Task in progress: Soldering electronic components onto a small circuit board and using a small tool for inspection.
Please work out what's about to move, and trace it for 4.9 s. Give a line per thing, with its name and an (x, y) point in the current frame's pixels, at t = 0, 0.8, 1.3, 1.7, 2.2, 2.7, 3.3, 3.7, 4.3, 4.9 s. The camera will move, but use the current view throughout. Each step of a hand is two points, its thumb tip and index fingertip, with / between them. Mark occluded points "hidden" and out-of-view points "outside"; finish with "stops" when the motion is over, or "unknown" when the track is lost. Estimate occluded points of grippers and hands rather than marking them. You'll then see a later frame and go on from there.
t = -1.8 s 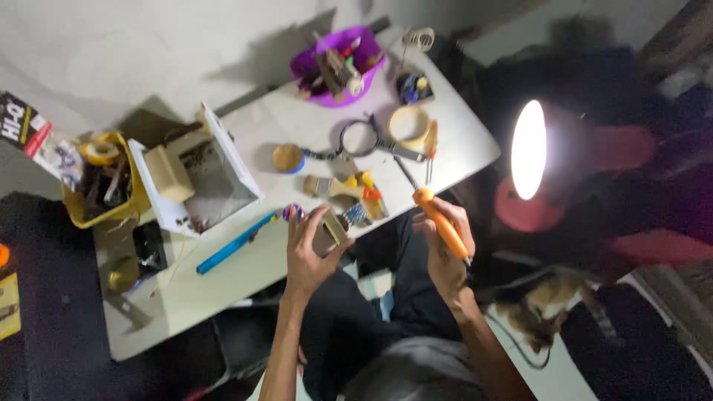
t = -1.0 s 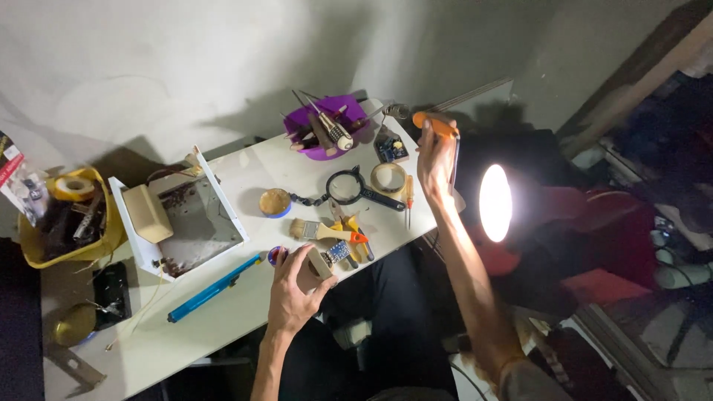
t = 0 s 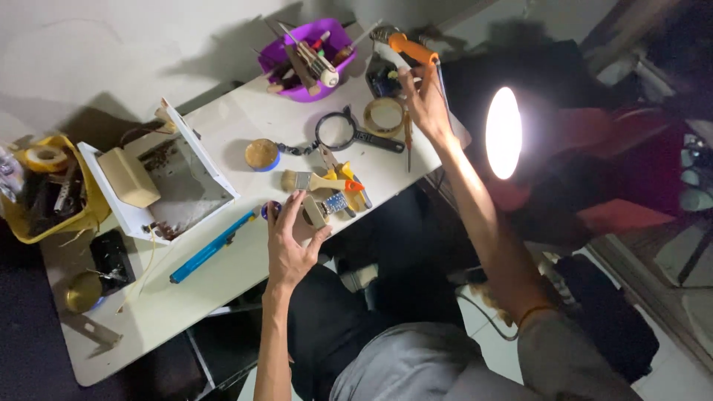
small amber-handled screwdriver: (408, 136) (418, 137) (405, 156) (398, 167) (399, 153) (387, 165) (382, 206) (375, 207) (372, 208) (367, 209)
left hand: (329, 227)/(303, 192) (331, 222)/(303, 185) (343, 213)/(320, 183) (341, 208)/(322, 188) (342, 211)/(323, 186) (342, 210)/(326, 190) stops
right hand: (403, 69)/(410, 73) (411, 150)/(416, 141) (378, 169)/(385, 158) (364, 182)/(371, 174) (360, 168)/(363, 163) (352, 185)/(359, 176) (352, 212)/(358, 211) (347, 210)/(353, 210) stops

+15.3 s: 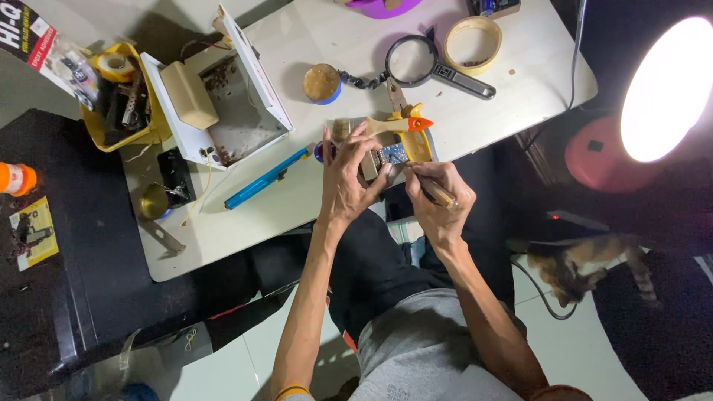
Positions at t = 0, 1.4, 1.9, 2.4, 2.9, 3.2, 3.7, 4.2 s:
small amber-handled screwdriver: (431, 188) (445, 183) (433, 193) (492, 158) (494, 162) (505, 167) (461, 179) (441, 180)
right hand: (410, 169)/(415, 168) (414, 163)/(417, 161) (405, 173)/(409, 171) (474, 135)/(467, 164) (479, 145)/(464, 148) (490, 148)/(467, 149) (434, 156)/(433, 152) (413, 162)/(415, 157)

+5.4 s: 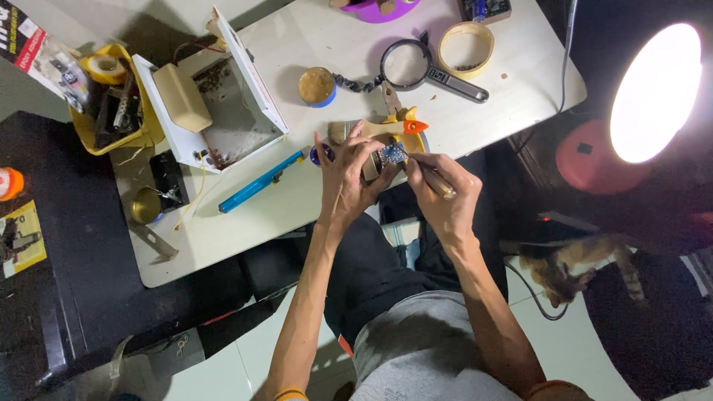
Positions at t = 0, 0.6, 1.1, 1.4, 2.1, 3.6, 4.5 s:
right hand: (408, 162)/(410, 162) (409, 167)/(410, 168) (405, 168)/(407, 170) (406, 166)/(408, 170) (407, 165)/(409, 168) (409, 169)/(411, 170) (407, 168)/(413, 180)

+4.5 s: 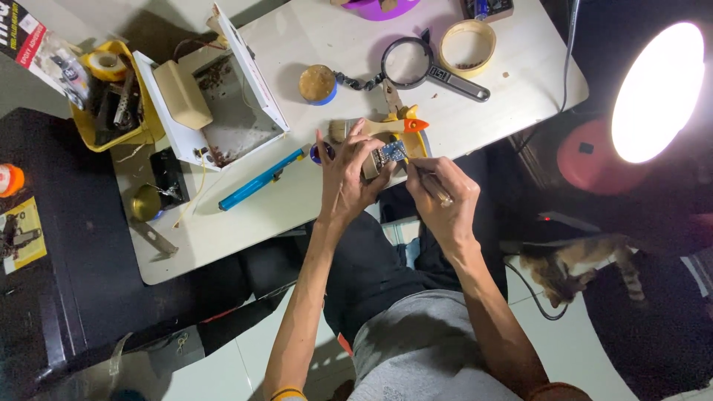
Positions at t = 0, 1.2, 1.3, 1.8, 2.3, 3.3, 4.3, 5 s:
small amber-handled screwdriver: (432, 185) (443, 175) stops
right hand: (407, 166)/(413, 178) (417, 158)/(418, 158) (414, 157)/(416, 156) (414, 154)/(415, 153) (414, 159)/(417, 160) stops

